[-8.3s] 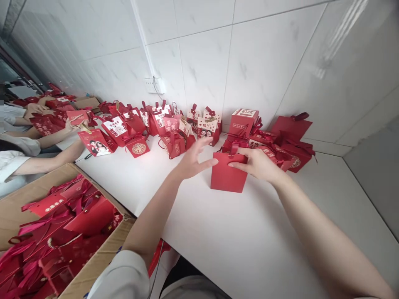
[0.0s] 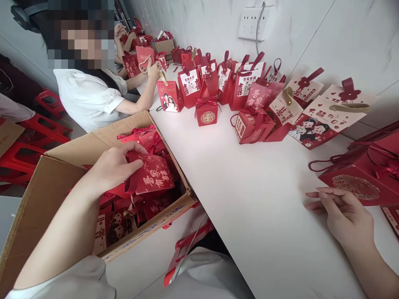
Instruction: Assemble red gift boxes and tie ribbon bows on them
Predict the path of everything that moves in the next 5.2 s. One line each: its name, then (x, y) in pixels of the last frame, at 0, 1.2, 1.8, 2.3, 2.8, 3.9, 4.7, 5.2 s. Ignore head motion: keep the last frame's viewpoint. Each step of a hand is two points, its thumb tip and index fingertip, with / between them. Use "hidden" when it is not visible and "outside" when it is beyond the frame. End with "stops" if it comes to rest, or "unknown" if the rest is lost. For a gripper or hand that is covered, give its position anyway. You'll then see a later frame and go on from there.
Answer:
red floral gift box with gold characters: (148, 174) (181, 186) (163, 182) (176, 188) hidden (172, 183) stops
left hand: (143, 161)/(144, 156) (160, 146)/(160, 132) (156, 164)/(168, 170) (175, 200)/(176, 183) unknown
right hand: (319, 193)/(320, 191) (213, 201)/(214, 157) (156, 175)/(165, 163) (220, 169)/(217, 169) (235, 186)/(231, 190) (236, 188)/(231, 191) (236, 189)/(231, 192) (237, 188)/(230, 187)

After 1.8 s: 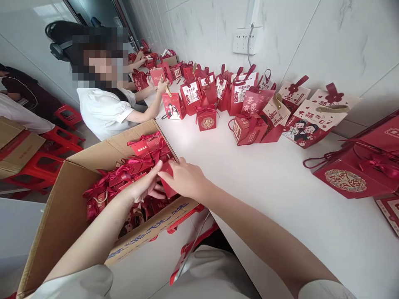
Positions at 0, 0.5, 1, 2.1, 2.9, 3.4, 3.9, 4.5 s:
red floral gift box with gold characters: (168, 179) (180, 187) hidden (176, 182) stops
red gift box with cartoon couple and white flap: hidden hidden hidden hidden hidden (138, 203) (160, 175) (170, 170)
left hand: (163, 163)/(173, 170) (179, 198)/(181, 183) unknown
right hand: (162, 172)/(170, 163) (219, 167)/(216, 168) (233, 182)/(229, 187) (234, 184)/(230, 188) (234, 185)/(230, 189) (233, 183)/(227, 183) (182, 181)/(186, 148) (171, 177)/(181, 151)

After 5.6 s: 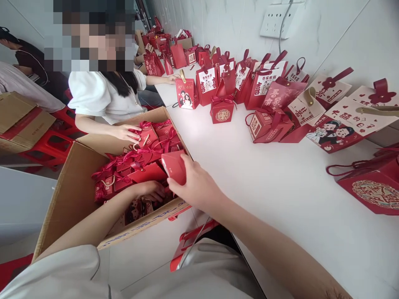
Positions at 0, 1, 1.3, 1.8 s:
red gift box with cartoon couple and white flap: (176, 167) (170, 191) stops
right hand: (169, 180)/(181, 156) (233, 195)/(228, 198) stops

